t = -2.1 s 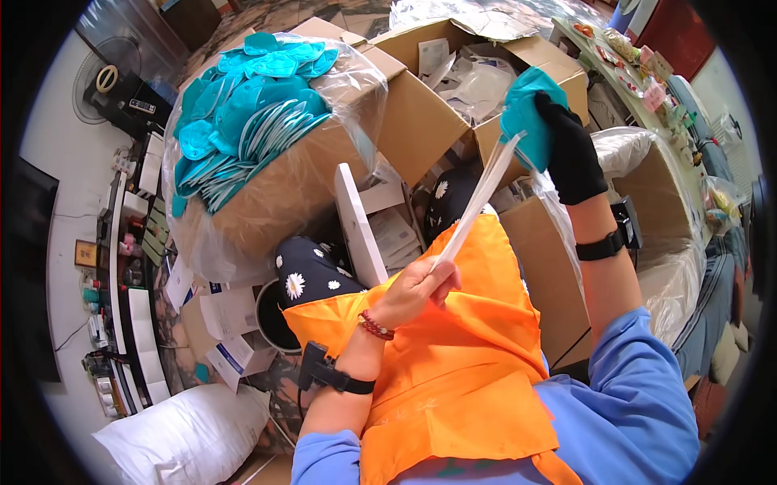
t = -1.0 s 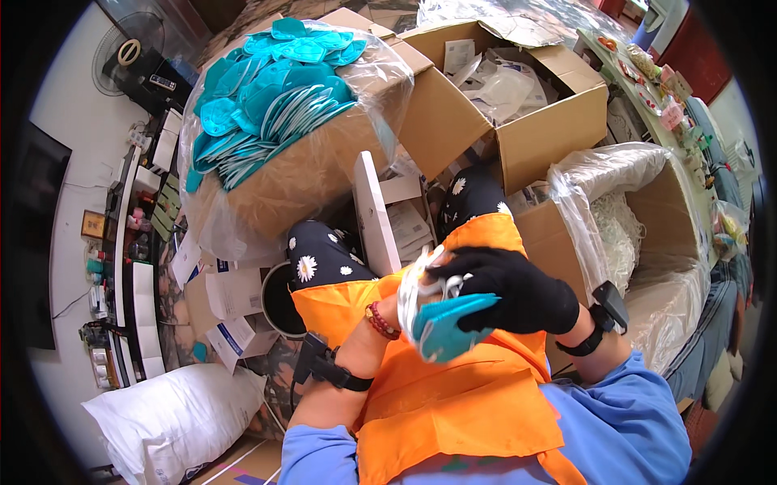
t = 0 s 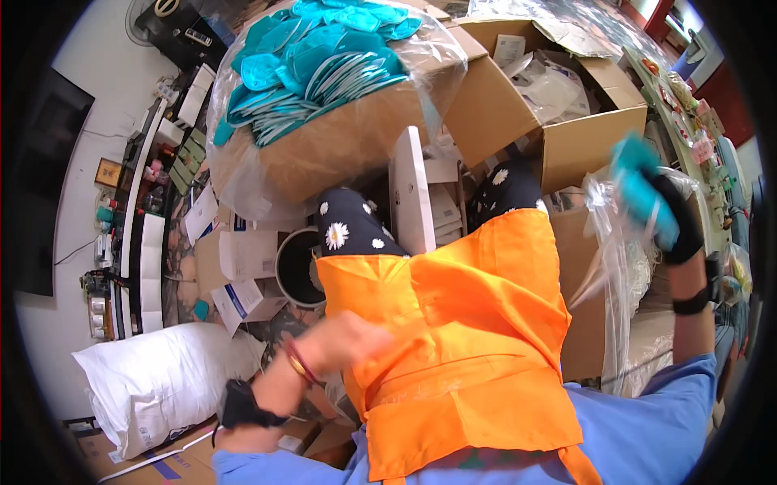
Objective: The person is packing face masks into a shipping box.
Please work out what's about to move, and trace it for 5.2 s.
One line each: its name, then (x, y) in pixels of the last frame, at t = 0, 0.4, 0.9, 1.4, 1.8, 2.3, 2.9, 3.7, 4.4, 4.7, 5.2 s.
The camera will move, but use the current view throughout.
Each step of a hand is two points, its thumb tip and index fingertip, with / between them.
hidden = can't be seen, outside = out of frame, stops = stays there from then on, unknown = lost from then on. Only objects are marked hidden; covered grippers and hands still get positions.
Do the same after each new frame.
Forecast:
stack of teal face masks: (641, 188) (553, 229) (547, 190) (535, 204) (497, 278) (478, 307) (469, 314) (486, 313) (471, 290) (457, 283) (465, 268)
bunch of white elastic ear straps: (540, 204) (567, 182) (496, 178) (497, 198) (483, 218) (487, 258) (493, 265) (500, 257) (490, 244) (486, 238) (477, 227)
left hand: (380, 343)/(376, 345) (293, 274)/(296, 273) (283, 227)/(298, 246) (503, 212)/(507, 241) (480, 277)/(485, 245) (469, 294)/(464, 272) (477, 259)/(465, 270) (497, 261)/(485, 266) (479, 231)/(460, 243) (467, 223)/(445, 238) (471, 201)/(450, 214)
right hand: (647, 211)/(631, 198) (564, 228)/(558, 203) (555, 177)/(544, 177) (551, 185)/(529, 190) (542, 218)/(548, 195) (502, 293)/(495, 276) (503, 312)/(501, 313) (511, 288)/(507, 288) (483, 249)/(466, 229) (475, 261)/(473, 253) (490, 243)/(486, 239)

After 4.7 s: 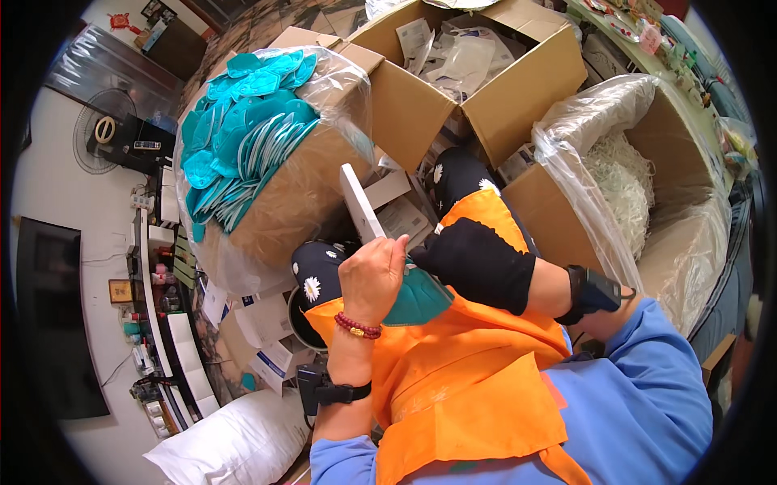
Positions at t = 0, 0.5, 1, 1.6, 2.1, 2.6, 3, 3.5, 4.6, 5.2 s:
stack of teal face masks: (419, 298) (420, 282) (369, 274) (399, 291) (327, 264) (369, 288) (409, 284) (416, 291) (386, 305) (320, 267)
bunch of white elastic ear straps: (432, 246) (418, 240) (412, 283) (405, 282) (400, 282) (393, 235) (419, 240) (439, 217) (390, 247) (418, 347)
left hand: (407, 240)/(395, 260) (401, 220)/(391, 237) (331, 218)/(340, 246) (385, 230)/(377, 245) (282, 218)/(306, 244) (323, 225)/(366, 243) (375, 234)/(386, 250) (400, 231)/(392, 245) (368, 241)/(358, 248) (298, 222)/(304, 232)
right hand: (430, 271)/(426, 264) (436, 251)/(431, 248) (449, 303)/(437, 295) (413, 284)/(409, 278) (416, 312)/(408, 307) (380, 263)/(387, 232) (416, 255)/(423, 241) (441, 262)/(428, 261) (388, 263)/(380, 255) (425, 350)/(413, 353)

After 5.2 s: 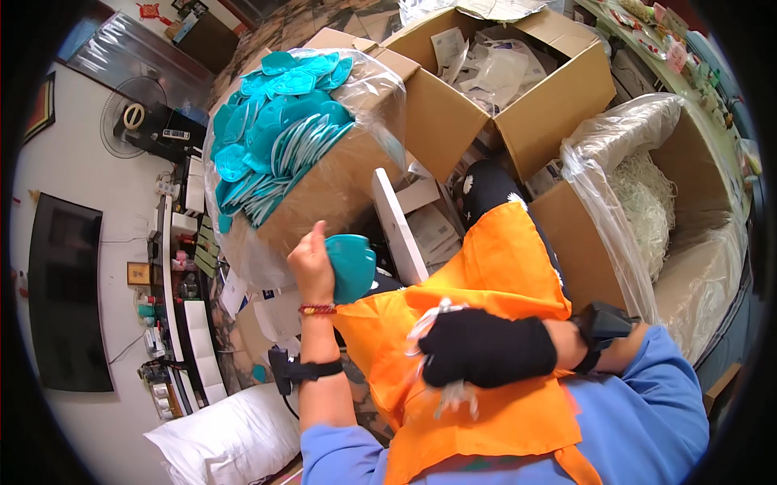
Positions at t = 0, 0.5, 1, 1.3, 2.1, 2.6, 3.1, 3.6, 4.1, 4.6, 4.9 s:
stack of teal face masks: (347, 267) (343, 263) (225, 197) (257, 116) hidden hidden hidden hidden hidden hidden hidden
bunch of white elastic ear straps: (439, 352) (652, 159) hidden hidden hidden hidden hidden hidden hidden hidden hidden
left hand: (329, 222)/(333, 232) (318, 229)/(342, 250) (211, 197)/(215, 198) (247, 121)/(243, 118) (405, 244)/(375, 227) (355, 251)/(338, 245) (316, 418)/(311, 424) (440, 447)/(441, 456) (408, 418)/(409, 422) (349, 357)/(351, 356) (312, 300)/(311, 295)
right hand: (446, 355)/(434, 357) (664, 175)/(662, 148) (530, 180)/(523, 176) (494, 203)/(488, 200) (432, 274)/(436, 266) (440, 258)/(453, 252) (478, 264)/(485, 261) (452, 255)/(457, 255) (461, 241)/(469, 241) (457, 239)/(458, 237) (507, 246)/(510, 252)

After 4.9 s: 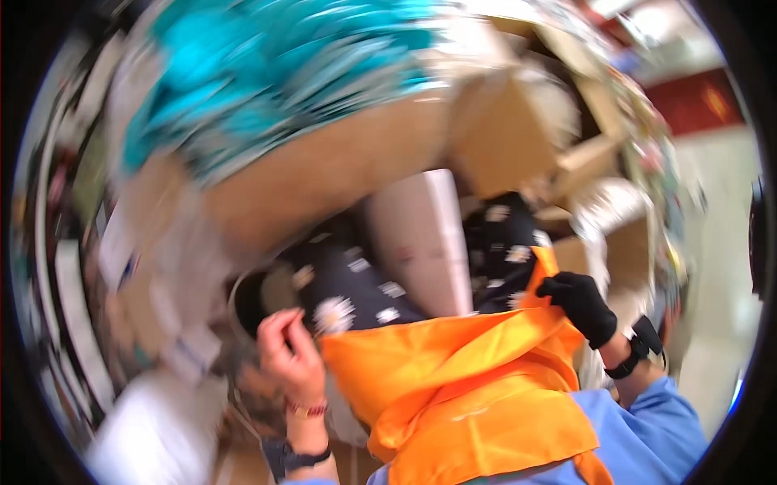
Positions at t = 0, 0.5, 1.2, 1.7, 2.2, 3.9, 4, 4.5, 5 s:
left hand: (293, 322)/(295, 317) (521, 315)/(539, 296) (313, 299)/(286, 278) (284, 338)/(263, 333) (276, 369)/(262, 366) (336, 417)/(339, 409) (327, 438)/(329, 430) (368, 452)/(364, 442) (336, 438)/(342, 444)
right hand: (549, 287)/(544, 291) (622, 392)/(618, 389) (503, 432)/(496, 436) (518, 398)/(516, 400) (516, 382)/(511, 385) (525, 335)/(521, 325) (536, 337)/(532, 327) (568, 333)/(565, 322) (503, 206)/(498, 200)

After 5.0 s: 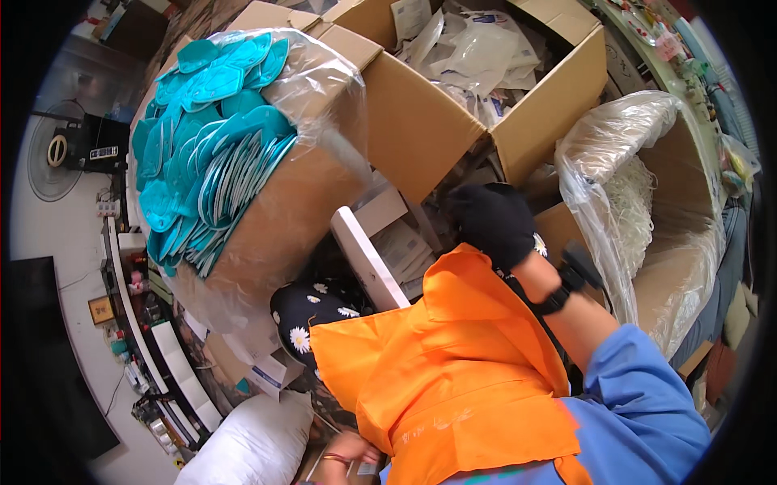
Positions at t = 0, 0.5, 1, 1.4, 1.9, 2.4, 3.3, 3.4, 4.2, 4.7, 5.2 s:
white carton of mask packets: (386, 249) (393, 238) (409, 261) (424, 220) (303, 313) (410, 360) (404, 354) (403, 343) (447, 359) (423, 285) (408, 310)
large brown cardboard box of wrappers: (486, 75) (486, 75) (486, 75) (486, 75) (486, 75) (486, 75) (494, 46) (489, 49) (476, 84) stops
white mask packet with blue label: hidden hidden hidden hidden hidden (436, 357) (424, 365) (421, 357) (475, 354) (451, 272) (429, 296)
left hand: (364, 430)/(371, 436) (380, 265)/(363, 267) (391, 311)/(388, 302) (407, 301)/(405, 280) (339, 394)/(336, 386) (197, 434)/(191, 400) (279, 462)/(252, 435) (271, 457)/(246, 427) (228, 423)/(194, 374) (249, 323)/(207, 302) (409, 280)/(356, 259)
right hand: (462, 206)/(461, 198) (427, 219)/(431, 216) (464, 254)/(466, 254) (470, 232)/(473, 230) (360, 272)/(348, 252) (517, 224)/(519, 214) (433, 108)/(444, 100) (416, 107)/(424, 104) (535, 263)/(535, 255) (530, 219)/(530, 209) (514, 251)/(520, 226)

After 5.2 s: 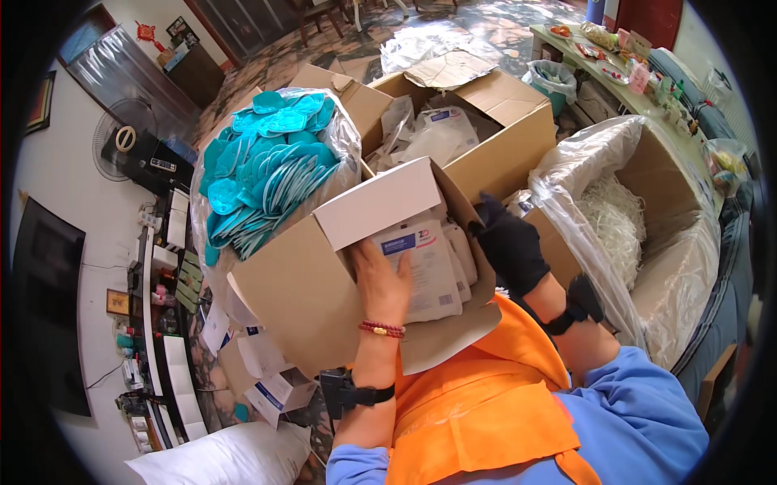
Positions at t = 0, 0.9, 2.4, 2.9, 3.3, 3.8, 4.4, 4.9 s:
white mask packet with blue label: (420, 267) (409, 280) (428, 321) (443, 323) (428, 309) (454, 298) (448, 290) (429, 267)
left hand: (405, 254)/(367, 231) (407, 271)/(385, 254) (413, 262)/(413, 287) (408, 271)/(419, 291) (412, 264)/(415, 281) (405, 267)/(384, 255) (441, 285)/(431, 272) (424, 279)/(418, 261)
right hand: (479, 223)/(482, 205) (439, 284)/(429, 257) (436, 300)/(441, 299) (428, 293)/(431, 283) (438, 313)/(439, 307) (435, 272)/(444, 259) (416, 267)/(420, 250) (463, 238)/(463, 232)

